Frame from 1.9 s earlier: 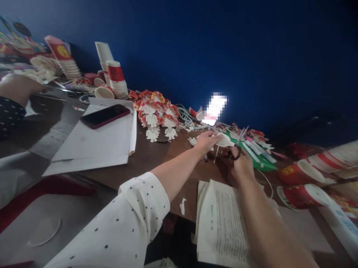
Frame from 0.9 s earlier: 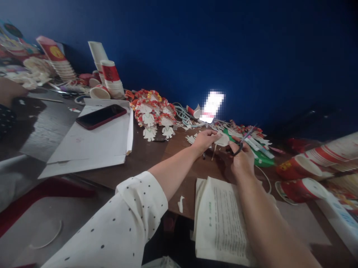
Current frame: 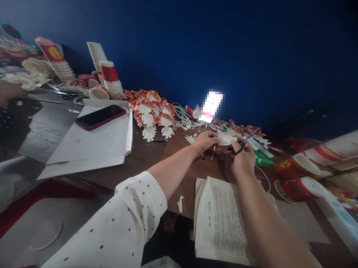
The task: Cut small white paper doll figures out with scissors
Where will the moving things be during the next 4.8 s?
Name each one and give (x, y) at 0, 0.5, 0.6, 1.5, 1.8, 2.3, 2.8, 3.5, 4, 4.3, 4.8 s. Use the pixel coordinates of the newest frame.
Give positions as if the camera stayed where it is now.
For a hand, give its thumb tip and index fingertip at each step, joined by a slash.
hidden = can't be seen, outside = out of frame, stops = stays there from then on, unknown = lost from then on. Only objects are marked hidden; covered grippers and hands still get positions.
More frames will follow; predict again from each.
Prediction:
black-handled scissors: (243, 142) (238, 140) (237, 139) (229, 140) (226, 141) (224, 144) stops
white paper doll cutout: (227, 138) (223, 140) (222, 139) (220, 135) (217, 131) stops
left hand: (225, 140)/(218, 138) (226, 138)/(221, 138) (226, 138)/(220, 138) (228, 136)/(221, 137) (223, 132)/(218, 134) (221, 131)/(217, 132) stops
right hand: (231, 140)/(235, 137) (226, 141)/(229, 137) (224, 141)/(227, 137) (219, 141)/(220, 141) (219, 141)/(218, 143) (217, 144)/(214, 144) (217, 144)/(214, 145) (217, 144)/(214, 146) (216, 144)/(215, 150) (216, 144)/(215, 151) (215, 143)/(213, 146)

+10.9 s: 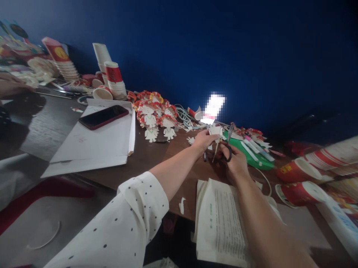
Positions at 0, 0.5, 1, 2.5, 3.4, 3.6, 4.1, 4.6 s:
black-handled scissors: (228, 143) (233, 142) (236, 143) (229, 141) (230, 142) (228, 142) (230, 142) (222, 146)
left hand: (223, 135)/(218, 134) (224, 138)/(221, 136) (225, 139)/(219, 141) (219, 137)/(220, 137) (218, 138)/(219, 137) (221, 137)/(218, 137) (221, 135)/(217, 133) (220, 133)/(218, 129)
right hand: (220, 144)/(219, 142) (223, 143)/(222, 140) (225, 142)/(226, 140) (217, 144)/(220, 140) (219, 143)/(219, 140) (219, 143)/(217, 142) (220, 143)/(220, 140) (216, 146)/(211, 143)

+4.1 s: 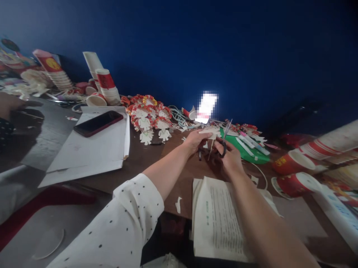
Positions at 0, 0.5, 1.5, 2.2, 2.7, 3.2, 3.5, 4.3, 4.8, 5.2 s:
black-handled scissors: (224, 139) (216, 144) (217, 144) (217, 144) (217, 144) (217, 144) (217, 144) (215, 143) stops
white paper doll cutout: (211, 132) (207, 128) (208, 129) (209, 129) (209, 129) (208, 129) (208, 128) (207, 127) stops
left hand: (214, 133)/(211, 131) (213, 131)/(211, 127) (211, 131)/(210, 131) (211, 131)/(210, 130) (210, 131)/(210, 130) (212, 131)/(209, 129) (212, 130)/(207, 129) (212, 128)/(208, 127) (212, 127)/(207, 127) (208, 127)/(207, 126)
right hand: (214, 141)/(214, 138) (209, 144)/(206, 142) (210, 144)/(207, 141) (211, 144)/(207, 142) (211, 144)/(207, 143) (210, 144)/(208, 146) (210, 144)/(208, 148) (210, 145)/(207, 144) stops

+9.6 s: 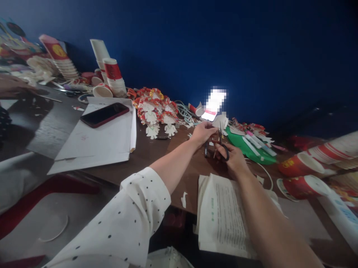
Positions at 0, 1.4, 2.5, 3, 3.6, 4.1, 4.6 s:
white paper doll cutout: (220, 123) (221, 123) (221, 121) (220, 121) (220, 121) (220, 121) (212, 117)
left hand: (219, 128)/(216, 127) (220, 128)/(215, 128) (220, 127)/(215, 128) (222, 127)/(215, 128) (220, 127)/(215, 128) (222, 127)/(215, 128) (214, 122)/(208, 124)

